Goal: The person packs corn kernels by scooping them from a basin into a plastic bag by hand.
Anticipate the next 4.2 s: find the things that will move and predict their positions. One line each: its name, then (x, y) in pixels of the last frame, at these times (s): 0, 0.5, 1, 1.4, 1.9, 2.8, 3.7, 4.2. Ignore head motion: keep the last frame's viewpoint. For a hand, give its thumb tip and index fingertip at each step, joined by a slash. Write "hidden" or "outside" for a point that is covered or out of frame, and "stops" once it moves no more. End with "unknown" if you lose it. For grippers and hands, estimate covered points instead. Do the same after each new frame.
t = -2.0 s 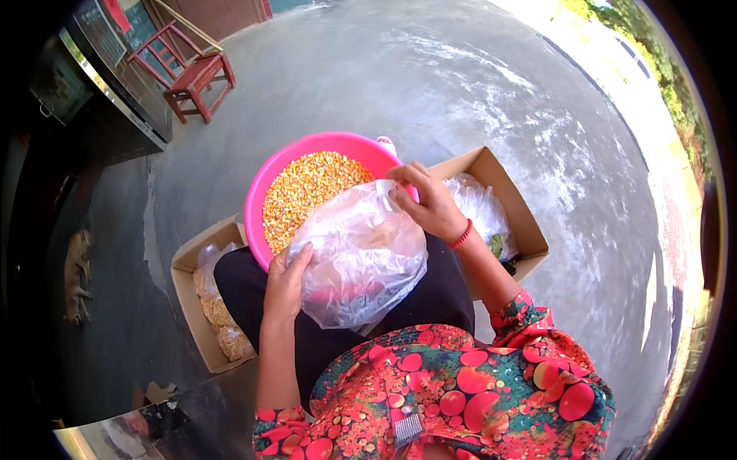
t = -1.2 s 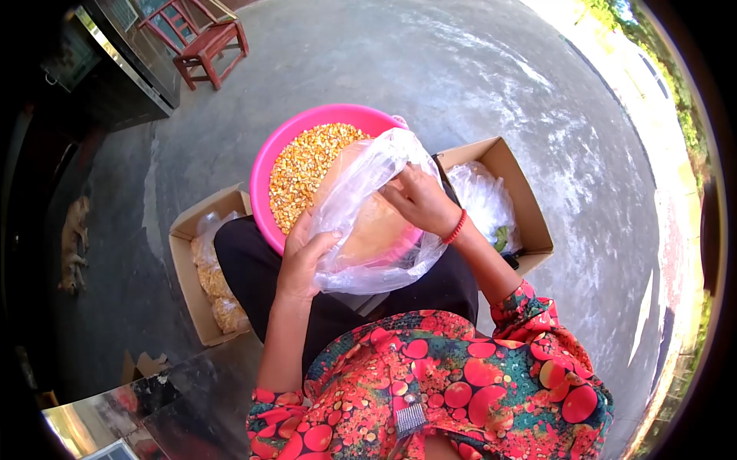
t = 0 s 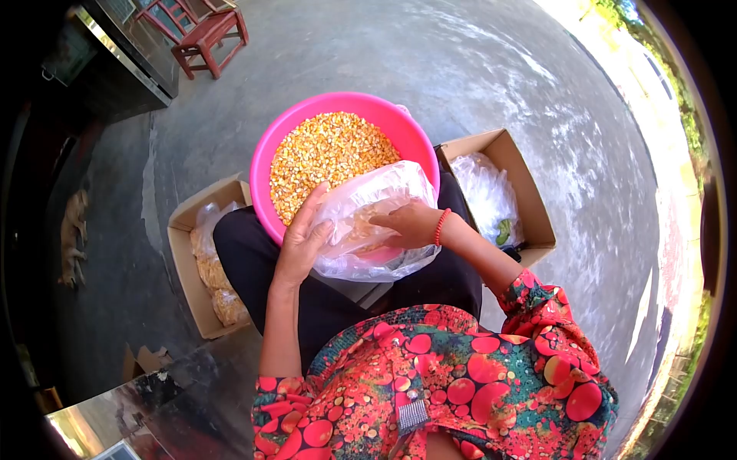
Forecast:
clear plastic bag: (373, 223) (373, 238) (347, 219) (345, 207) (363, 222) (360, 221) (379, 204) (381, 209)
left hand: (331, 221)/(332, 198) (342, 226)/(344, 207) (302, 206)/(313, 192) (313, 206)/(298, 185) (337, 220)/(334, 211) (330, 211)/(330, 199) (345, 229)/(342, 226) (340, 221)/(343, 210)
right hand: (390, 240)/(372, 217) (351, 203)/(337, 192) (357, 175)/(353, 162) (364, 257)/(344, 223) (362, 214)/(356, 207) (328, 151)/(327, 164) (297, 190)/(297, 179) (318, 153)/(313, 162)

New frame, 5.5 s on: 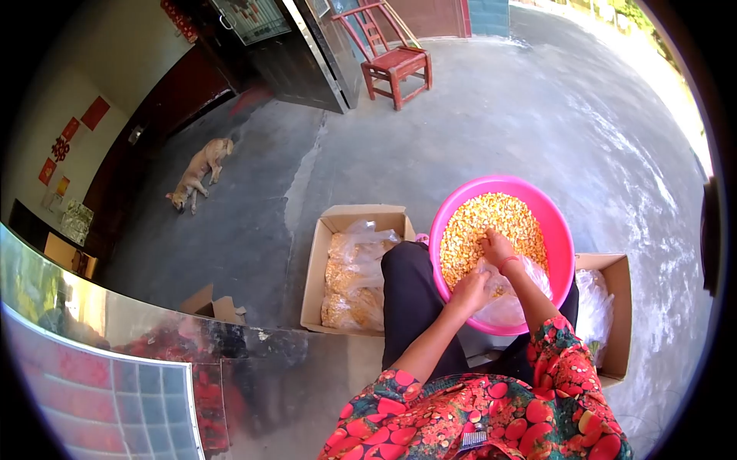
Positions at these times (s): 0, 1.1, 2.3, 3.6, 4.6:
clear plastic bag: (509, 292) (509, 287) (510, 282) (526, 283) (528, 287)
handful of yellow corn kernels: (484, 243) hidden (498, 280) (463, 260) hidden
left hand: (489, 287)/(489, 278) (486, 283)/(482, 250) (485, 268)/(487, 242) (492, 296)/(495, 292) (495, 289)/(495, 282)
right hand: (482, 240)/(488, 233) (512, 230)/(508, 233) (504, 267)/(500, 276) (456, 250)/(453, 255) (479, 264)/(474, 260)

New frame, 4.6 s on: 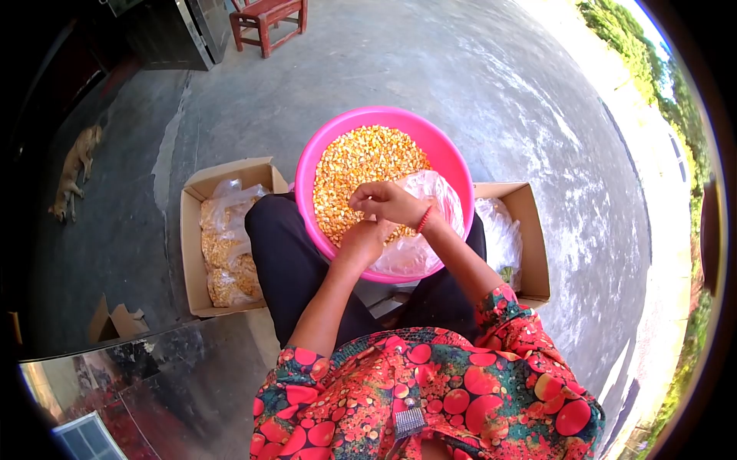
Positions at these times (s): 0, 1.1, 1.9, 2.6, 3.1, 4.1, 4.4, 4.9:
clear plastic bag: (424, 224) (412, 234) (424, 220) (425, 220) (411, 221) (423, 222) (422, 225) (415, 222)
handful of yellow corn kernels: hidden (395, 193) (368, 197) (347, 200) (403, 223) (370, 196) (359, 188) (400, 224)
left hand: (384, 233)/(383, 224) (374, 229)/(380, 218) (388, 234)/(388, 231) (385, 241)/(386, 239) (377, 218)/(376, 205) (384, 240)/(385, 237) (390, 234)/(387, 233) (384, 219)/(379, 206)
right hand: (359, 208)/(353, 204) (393, 178)/(388, 184) (340, 195)/(341, 187) (340, 185)/(335, 194) (401, 211)/(396, 218) (335, 199)/(337, 196) (352, 170)/(349, 182) (409, 221)/(403, 222)

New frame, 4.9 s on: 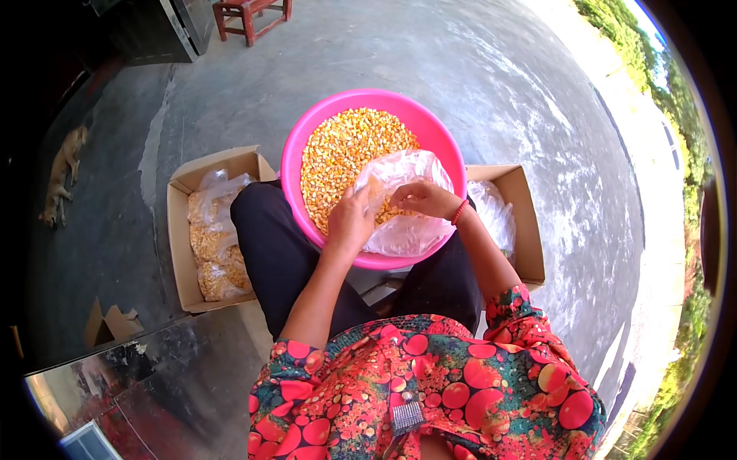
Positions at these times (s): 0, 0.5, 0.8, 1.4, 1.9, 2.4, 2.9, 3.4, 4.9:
clear plastic bag: (407, 206) (414, 204) (414, 203) (413, 206) (398, 202) (396, 208) stops
left hand: (375, 204)/(368, 190) (379, 217)/(375, 210) (385, 225)/(385, 210) (378, 225)/(377, 212) (365, 198)/(364, 180) (362, 211)/(361, 192) (350, 215)/(356, 199) (347, 216)/(358, 202) (359, 217)/(361, 207)
right hand: (400, 204)/(395, 206) (333, 196)/(326, 184) (308, 202)/(309, 180) (331, 165)/(328, 175) (386, 196)/(385, 193) (416, 208)/(416, 210) (416, 223)/(420, 220) stops

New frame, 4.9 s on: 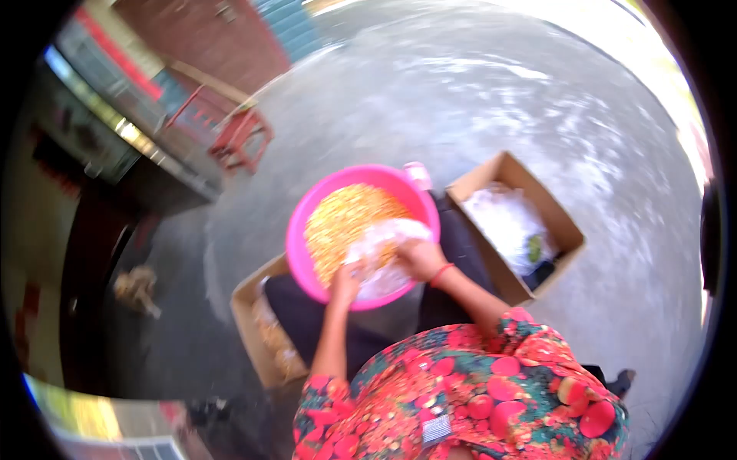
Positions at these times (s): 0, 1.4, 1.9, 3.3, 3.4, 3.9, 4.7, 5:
right hand: (400, 259)/(401, 256) (495, 247)/(492, 244) (472, 237)/(468, 235) (547, 273)/(551, 265) (544, 274)/(549, 265) (534, 264)/(540, 256) (519, 272)/(515, 272) (519, 274)/(516, 277)

